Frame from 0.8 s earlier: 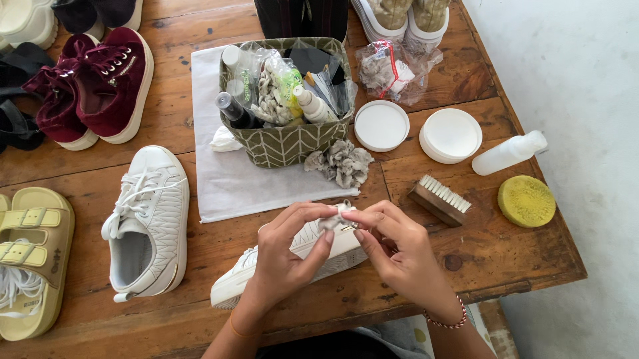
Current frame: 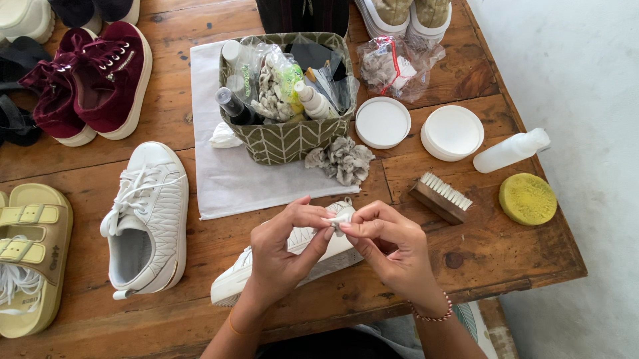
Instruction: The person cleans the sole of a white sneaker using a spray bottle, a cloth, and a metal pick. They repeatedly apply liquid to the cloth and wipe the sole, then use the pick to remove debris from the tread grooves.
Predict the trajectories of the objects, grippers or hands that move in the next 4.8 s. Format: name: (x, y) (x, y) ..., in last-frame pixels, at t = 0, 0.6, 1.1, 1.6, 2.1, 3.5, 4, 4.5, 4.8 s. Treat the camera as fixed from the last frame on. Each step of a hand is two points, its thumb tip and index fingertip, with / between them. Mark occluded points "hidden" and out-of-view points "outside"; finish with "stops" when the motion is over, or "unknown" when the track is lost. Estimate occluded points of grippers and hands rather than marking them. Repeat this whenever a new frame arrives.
white sneaker with gold heel trim: (300, 251) (300, 251) (300, 251) (300, 251) (300, 251) (308, 212) (286, 205) stops
small white cloth: (337, 222) (332, 213) (329, 214) (328, 218) (332, 217) (335, 218) (305, 201) stops
left hand: (332, 229)/(328, 228) (330, 225)/(324, 219) (331, 232)/(322, 223) (330, 233)/(321, 223) (327, 227)/(332, 231) (337, 210)/(307, 154) (297, 171)/(262, 147) (299, 172)/(261, 147) (287, 174)/(252, 150)
right hand: (349, 235)/(340, 235) (355, 242)/(339, 217) (348, 236)/(332, 215) (347, 240)/(332, 217) (330, 236)/(337, 229) (335, 227)/(340, 222) (308, 208)/(325, 226) (317, 217)/(323, 231) (310, 214)/(318, 210)

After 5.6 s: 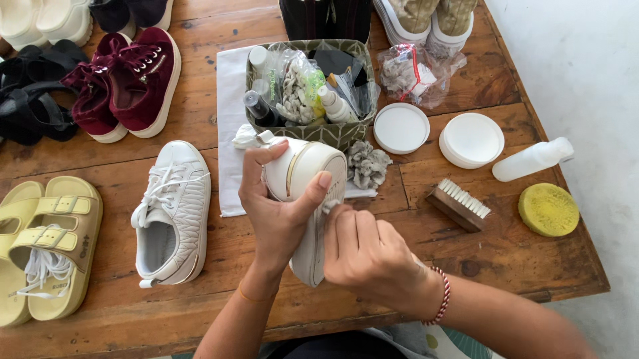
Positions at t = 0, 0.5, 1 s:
small white cloth: (329, 207) (329, 205) (321, 233)
right hand: (336, 207)/(351, 223) (331, 213)/(346, 227) (323, 246)/(336, 253)

